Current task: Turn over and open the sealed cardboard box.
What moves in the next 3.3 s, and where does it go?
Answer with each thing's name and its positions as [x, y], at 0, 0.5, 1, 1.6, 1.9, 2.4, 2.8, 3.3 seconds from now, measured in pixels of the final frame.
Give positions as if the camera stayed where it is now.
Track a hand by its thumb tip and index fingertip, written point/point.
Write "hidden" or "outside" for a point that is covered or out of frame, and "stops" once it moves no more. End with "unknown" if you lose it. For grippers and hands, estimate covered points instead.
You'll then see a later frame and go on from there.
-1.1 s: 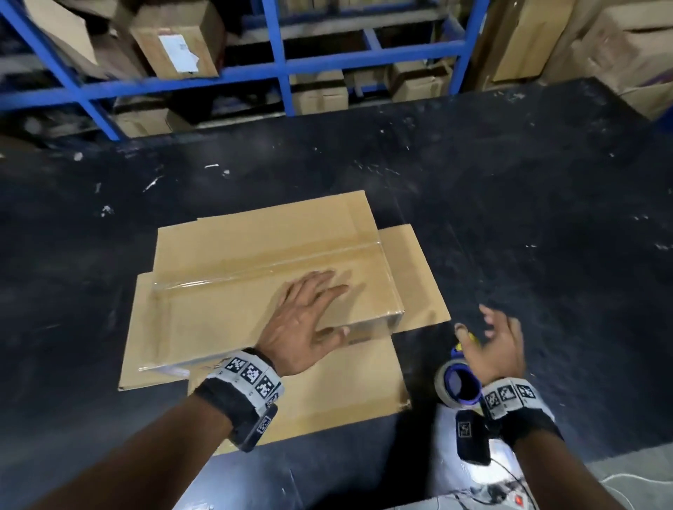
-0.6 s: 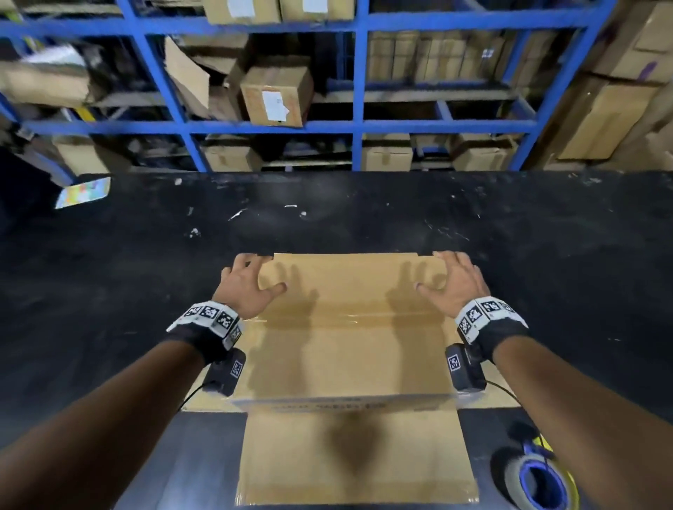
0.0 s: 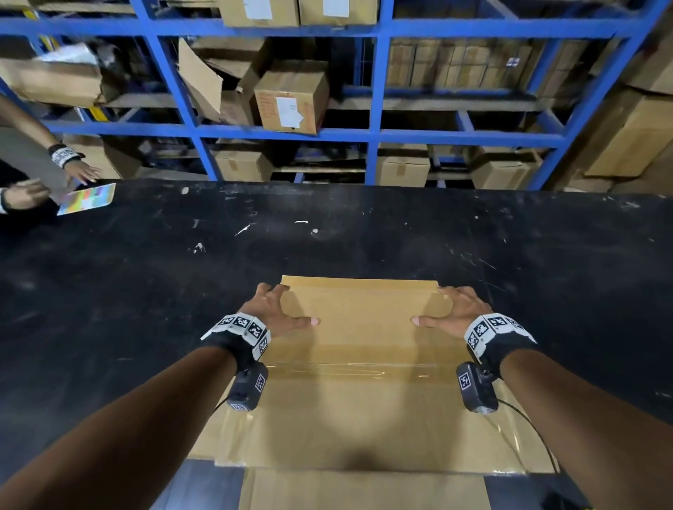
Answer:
brown Glodway cardboard box: [363, 376] [365, 284] [362, 283] [361, 331] [358, 328] [357, 322] [356, 295] [339, 342]
left hand: [321, 320]/[286, 287] [297, 214]/[251, 158] [272, 299]/[259, 266] [271, 368]/[262, 327] [249, 329]/[231, 288] [273, 278]/[249, 241] [261, 275]/[230, 205] [233, 393]/[195, 359]
right hand: [412, 317]/[441, 287] [449, 216]/[498, 163] [466, 290]/[497, 256] [456, 358]/[484, 323] [477, 345]/[505, 294] [444, 299]/[465, 253] [446, 303]/[475, 238] [475, 383]/[493, 361]

